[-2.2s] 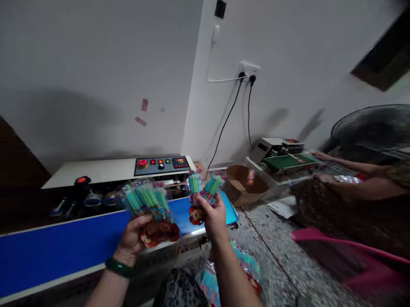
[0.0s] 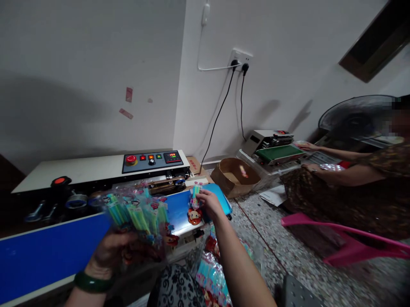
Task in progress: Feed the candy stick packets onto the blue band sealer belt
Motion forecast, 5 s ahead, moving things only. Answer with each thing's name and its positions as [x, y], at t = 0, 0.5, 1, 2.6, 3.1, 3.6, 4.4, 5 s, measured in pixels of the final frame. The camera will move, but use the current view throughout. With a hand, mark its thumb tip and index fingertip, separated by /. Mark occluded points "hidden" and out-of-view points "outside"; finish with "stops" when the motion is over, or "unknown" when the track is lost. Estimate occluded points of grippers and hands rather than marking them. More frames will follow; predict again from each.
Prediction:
bunch of candy stick packets: hidden [136, 223] [147, 221] [147, 218] hidden hidden [156, 207] [154, 212]
candy stick packet: [195, 206] [182, 201] hidden hidden hidden hidden hidden hidden
candy stick packet: hidden hidden hidden hidden [184, 207] [189, 202] [110, 223] [110, 223]
right hand: [195, 195]/[199, 193] [185, 189]/[187, 187] [174, 220]/[170, 209] [164, 216]/[160, 198] [183, 201]/[183, 197] [186, 192]/[189, 192] [171, 199]/[174, 198] [193, 195]/[198, 187]

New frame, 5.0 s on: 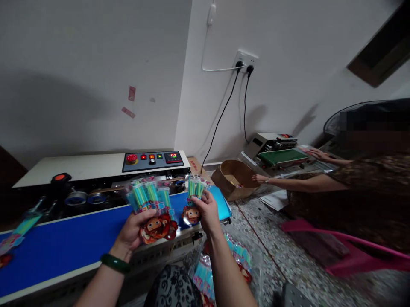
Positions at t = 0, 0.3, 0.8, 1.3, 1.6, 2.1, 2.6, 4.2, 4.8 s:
bunch of candy stick packets: [152, 212] [162, 214] [145, 216] [143, 217] [153, 224] [162, 223] [81, 215] [52, 242] [142, 236]
candy stick packet: [193, 202] [193, 203] [192, 204] [172, 212] [172, 212] [172, 212] [172, 212] hidden hidden
left hand: [159, 211]/[159, 206] [168, 218]/[170, 208] [150, 220]/[151, 214] [147, 221]/[149, 216] [155, 229]/[162, 212] [168, 232]/[173, 215] [85, 220]/[83, 220] [55, 255]/[65, 244] [145, 247]/[153, 229]
right hand: [192, 197]/[198, 189] [185, 201]/[180, 197] [192, 193]/[194, 193] [180, 192]/[179, 185] [174, 207]/[172, 202] [186, 199]/[183, 200] [167, 244]/[169, 251] outside [167, 208]/[167, 192]

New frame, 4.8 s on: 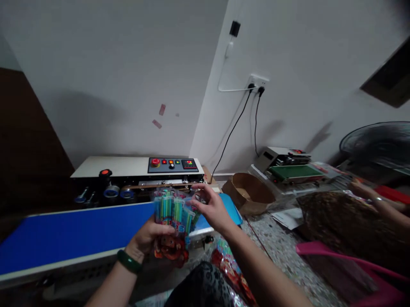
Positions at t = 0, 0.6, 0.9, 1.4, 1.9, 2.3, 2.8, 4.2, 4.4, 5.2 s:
bunch of candy stick packets: [173, 223] [182, 213] [183, 214] [184, 212] [172, 208] [172, 205] [169, 202] [178, 204] stops
candy stick packet: hidden hidden hidden [201, 215] [206, 208] [180, 210] [132, 213] hidden hidden hidden
candy stick packet: hidden hidden hidden hidden hidden hidden [203, 204] [111, 216] [111, 216] hidden
candy stick packet: hidden hidden hidden hidden hidden hidden hidden hidden [202, 199] [160, 207]
left hand: [175, 233]/[181, 220] [185, 215]/[186, 212] [188, 216]/[190, 210] [186, 212]/[186, 210] [177, 208]/[176, 205] [177, 204]/[177, 199] [176, 202]/[174, 200] [184, 204]/[183, 200] stops
right hand: [192, 203]/[192, 191] [198, 204]/[197, 200] [197, 211]/[197, 202] [201, 210]/[201, 211] [203, 198]/[206, 199] [194, 195]/[191, 194] [209, 195]/[209, 194] [195, 197]/[194, 196] [208, 194]/[207, 193] [192, 197]/[191, 198]

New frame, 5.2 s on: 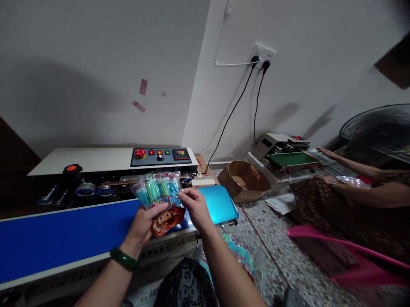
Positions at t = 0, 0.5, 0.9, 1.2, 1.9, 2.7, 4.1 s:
bunch of candy stick packets: [162, 203] [165, 203] [159, 201] [155, 202] [157, 201] [164, 203] [177, 216]
candy stick packet: [140, 210] [93, 222] [93, 222] hidden hidden hidden hidden
candy stick packet: hidden [186, 196] [199, 198] [199, 200] [146, 210] [17, 233] hidden
left hand: [168, 204]/[169, 197] [172, 204]/[173, 198] [168, 200]/[166, 197] [163, 201]/[161, 197] [168, 202]/[167, 196] [172, 205]/[171, 193] [182, 220]/[185, 203]
right hand: [180, 195]/[180, 195] [183, 198]/[183, 199] [200, 192]/[202, 189] [198, 193]/[200, 192] [193, 193]/[192, 193] [183, 195]/[179, 193] [197, 201]/[203, 189]

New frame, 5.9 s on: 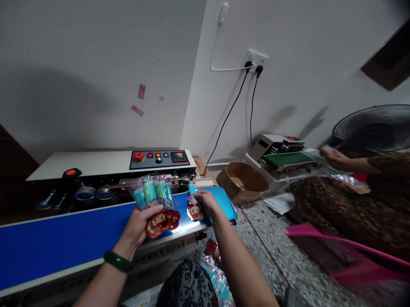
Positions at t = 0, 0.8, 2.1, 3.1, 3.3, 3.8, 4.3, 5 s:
bunch of candy stick packets: [157, 206] [160, 207] [169, 211] [162, 207] [157, 207] [159, 208] [160, 207] [165, 209]
candy stick packet: [193, 203] [109, 222] hidden hidden hidden hidden hidden hidden
candy stick packet: hidden [186, 204] [96, 221] hidden hidden hidden hidden hidden
candy stick packet: hidden hidden hidden [190, 203] [198, 202] [158, 211] [99, 223] hidden
candy stick packet: hidden hidden hidden hidden hidden [175, 209] [197, 204] [140, 216]
left hand: [164, 207]/[163, 202] [170, 206]/[169, 198] [178, 214]/[174, 204] [171, 204]/[170, 198] [165, 203]/[162, 199] [168, 204]/[168, 197] [167, 204]/[163, 197] [173, 206]/[170, 198]
right hand: [192, 194]/[196, 196] [187, 200]/[189, 194] [181, 192]/[180, 190] [194, 195]/[195, 193] [199, 194]/[202, 194] [177, 199]/[174, 193] [196, 194]/[199, 195] [175, 201]/[174, 199]

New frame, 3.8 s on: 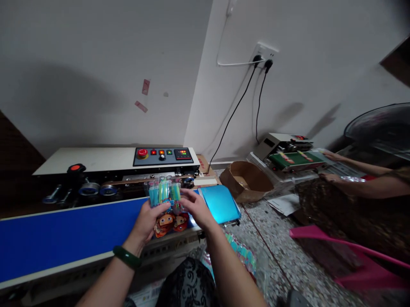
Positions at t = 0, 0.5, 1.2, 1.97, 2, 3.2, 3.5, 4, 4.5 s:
bunch of candy stick packets: [162, 206] [163, 205] [168, 208] [164, 206] [165, 206] [169, 213] [165, 213] [166, 225] [166, 224]
candy stick packet: [162, 209] [103, 219] hidden hidden hidden hidden hidden hidden hidden
candy stick packet: [178, 207] [201, 203] [143, 214] [25, 235] [25, 235] hidden hidden hidden hidden
candy stick packet: hidden hidden [180, 205] [185, 204] [182, 204] [16, 227] hidden hidden hidden
candy stick packet: hidden hidden hidden hidden hidden [183, 209] [193, 210] [182, 223] [180, 221]
left hand: [171, 203]/[171, 195] [171, 203]/[166, 195] [176, 205]/[173, 197] [174, 203]/[168, 194] [174, 203]/[168, 194] [176, 200]/[175, 197] [173, 199]/[171, 195] [177, 206]/[175, 204] [176, 206]/[174, 203]
right hand: [180, 198]/[178, 192] [200, 193]/[202, 194] [179, 199]/[177, 197] [191, 186]/[192, 188] [191, 184]/[191, 187] [182, 204]/[182, 201] [193, 203]/[195, 199] [181, 207]/[182, 208] [183, 207]/[182, 203]

